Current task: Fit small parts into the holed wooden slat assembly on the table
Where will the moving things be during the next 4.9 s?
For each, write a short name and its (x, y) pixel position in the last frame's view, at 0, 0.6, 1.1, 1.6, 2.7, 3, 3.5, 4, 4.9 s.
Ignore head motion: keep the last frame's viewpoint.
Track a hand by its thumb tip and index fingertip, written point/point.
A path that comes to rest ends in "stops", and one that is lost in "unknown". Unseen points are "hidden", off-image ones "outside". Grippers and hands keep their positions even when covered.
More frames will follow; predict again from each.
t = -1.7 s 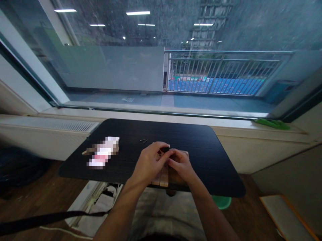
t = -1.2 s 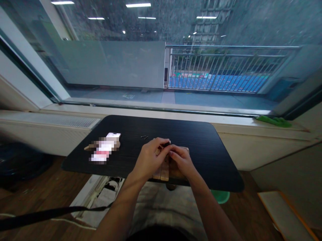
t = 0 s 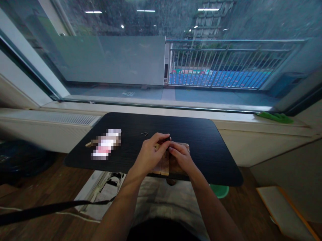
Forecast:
left hand: (168, 143)/(170, 137) (168, 142)/(169, 132) (169, 141)/(169, 138) (168, 141)/(170, 136) (167, 140)/(171, 135) (165, 140)/(171, 137) (169, 143)/(164, 125) (169, 142)/(166, 139) (171, 140)/(171, 140)

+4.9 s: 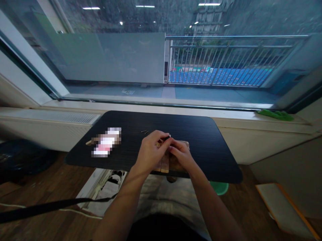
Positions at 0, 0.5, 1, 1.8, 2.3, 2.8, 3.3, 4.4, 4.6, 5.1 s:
left hand: (171, 139)/(171, 138) (169, 139)/(172, 136) (126, 127)/(129, 125) (98, 140)/(101, 138) (109, 132)/(111, 128) (171, 137)/(172, 130) (168, 136)/(170, 136) (168, 138)/(170, 136) stops

